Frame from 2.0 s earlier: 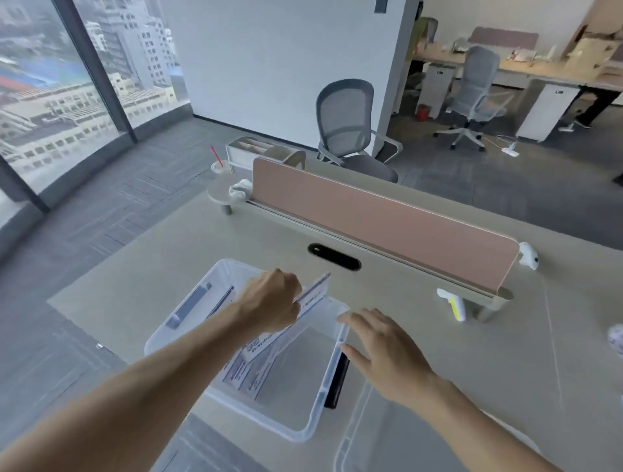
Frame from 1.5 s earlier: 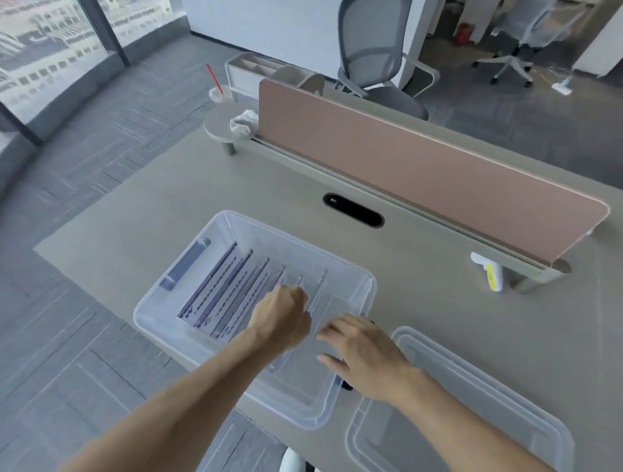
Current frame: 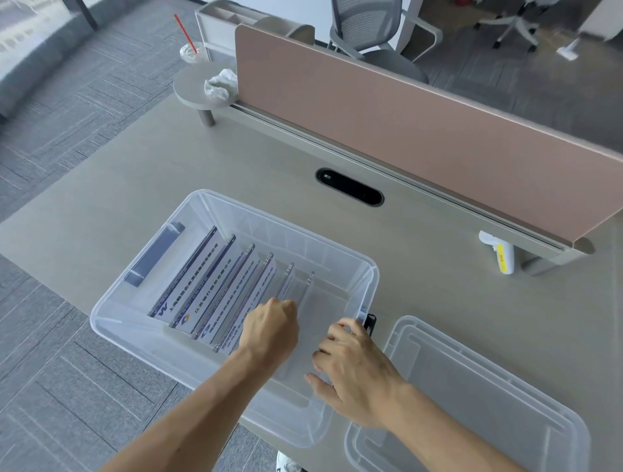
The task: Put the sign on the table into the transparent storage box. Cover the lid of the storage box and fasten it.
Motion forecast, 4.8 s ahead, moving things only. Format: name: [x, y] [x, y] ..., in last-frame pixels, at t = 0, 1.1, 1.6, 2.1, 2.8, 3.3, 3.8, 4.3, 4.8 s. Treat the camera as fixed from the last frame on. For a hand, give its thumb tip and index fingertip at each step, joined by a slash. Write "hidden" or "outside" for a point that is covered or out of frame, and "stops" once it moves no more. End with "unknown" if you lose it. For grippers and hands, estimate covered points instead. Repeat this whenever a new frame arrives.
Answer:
transparent storage box lid: [472, 409] [472, 409] [472, 409] [472, 409] [472, 409] [472, 409] [467, 442] [456, 428] outside
left hand: [282, 316]/[282, 331] [284, 315]/[285, 327] [297, 319]/[284, 304] [261, 248]/[271, 212] [611, 299]/[619, 242] [613, 395]/[614, 325] [439, 382]/[422, 342] [407, 366]/[391, 352] [603, 239]/[581, 203]
right hand: [306, 369]/[329, 369] [309, 367]/[332, 370] [304, 382]/[333, 364] [371, 306]/[381, 278] outside outside outside outside outside

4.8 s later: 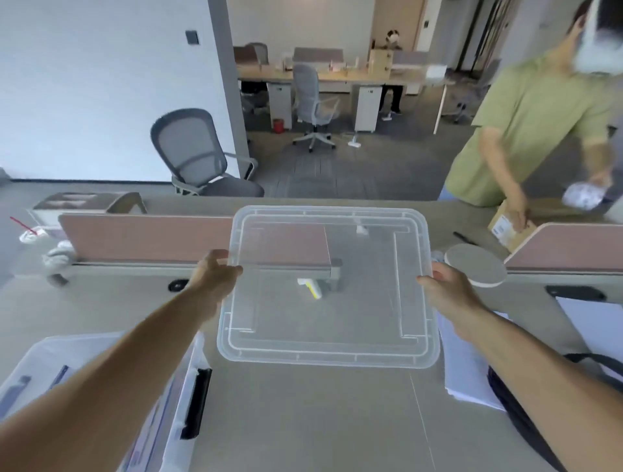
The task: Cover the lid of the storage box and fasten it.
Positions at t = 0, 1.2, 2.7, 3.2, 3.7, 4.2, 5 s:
transparent storage box lid: [329, 285] [159, 199] [28, 305] [69, 377] [90, 400] [94, 397] [84, 406]
left hand: [239, 265]/[233, 253] outside outside outside outside [2, 378]/[5, 374] outside
right hand: [419, 278]/[420, 281] [300, 195]/[285, 186] [133, 278]/[142, 277] [159, 358]/[177, 349] [172, 381]/[186, 375] [177, 378]/[180, 376] [174, 391]/[168, 390]

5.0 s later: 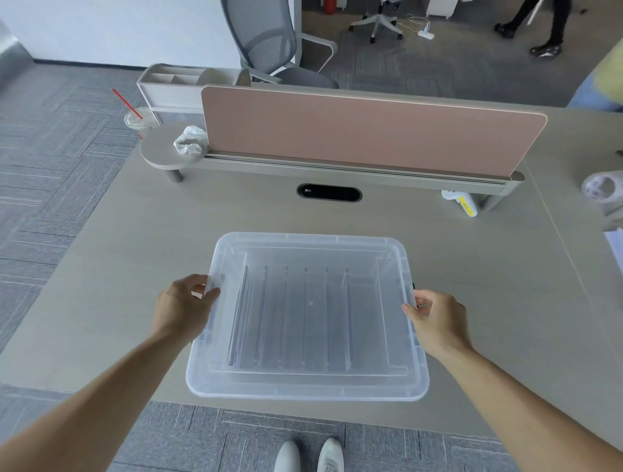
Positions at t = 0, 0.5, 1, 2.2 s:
left hand: [213, 287]/[214, 284] [218, 287]/[202, 278] [211, 287]/[213, 300] [290, 291]/[286, 248]
right hand: [406, 307]/[403, 306] [403, 303]/[425, 294] [406, 307]/[413, 324] [333, 305]/[343, 264]

